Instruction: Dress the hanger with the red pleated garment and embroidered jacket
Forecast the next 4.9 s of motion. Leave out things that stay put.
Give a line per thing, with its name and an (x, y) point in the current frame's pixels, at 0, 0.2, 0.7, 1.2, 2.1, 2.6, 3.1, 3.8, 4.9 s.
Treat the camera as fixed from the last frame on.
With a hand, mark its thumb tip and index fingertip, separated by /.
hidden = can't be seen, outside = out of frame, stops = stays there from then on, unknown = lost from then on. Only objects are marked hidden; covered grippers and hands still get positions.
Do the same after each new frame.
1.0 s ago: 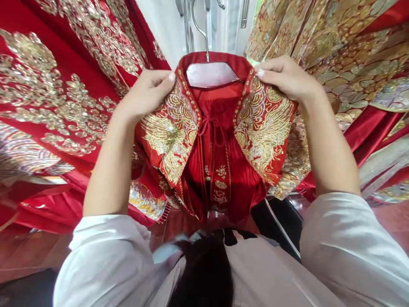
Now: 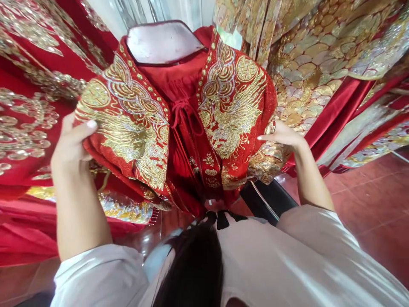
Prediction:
red gold-embroidered jacket: (185, 124) (184, 124) (187, 127) (187, 127) (190, 128) (189, 126) (196, 128) (194, 123) (190, 117)
left hand: (97, 127)/(101, 114) (102, 123)/(96, 117) (106, 128)/(69, 102) (162, 155)/(143, 149) (143, 85)/(128, 86) outside/(108, 53) (135, 92)/(107, 89) (168, 183)/(154, 176) (209, 167)/(206, 166)
right hand: (262, 138)/(263, 130) (273, 132)/(276, 135) (274, 146)/(268, 139) (220, 72)/(215, 58) unknown

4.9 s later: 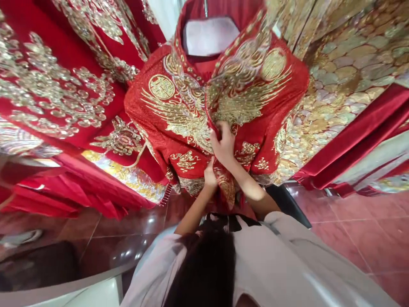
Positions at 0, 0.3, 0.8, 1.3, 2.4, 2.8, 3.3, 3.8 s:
red gold-embroidered jacket: (214, 111) (213, 112) (212, 114) (209, 117) (208, 124) (209, 126) stops
left hand: (222, 162)/(219, 160) (197, 183)/(193, 179) unknown
right hand: (215, 133)/(215, 130) (228, 155)/(231, 147) (216, 157)/(214, 149) (232, 186)/(237, 181) (224, 187)/(227, 183) (222, 189)/(225, 182) stops

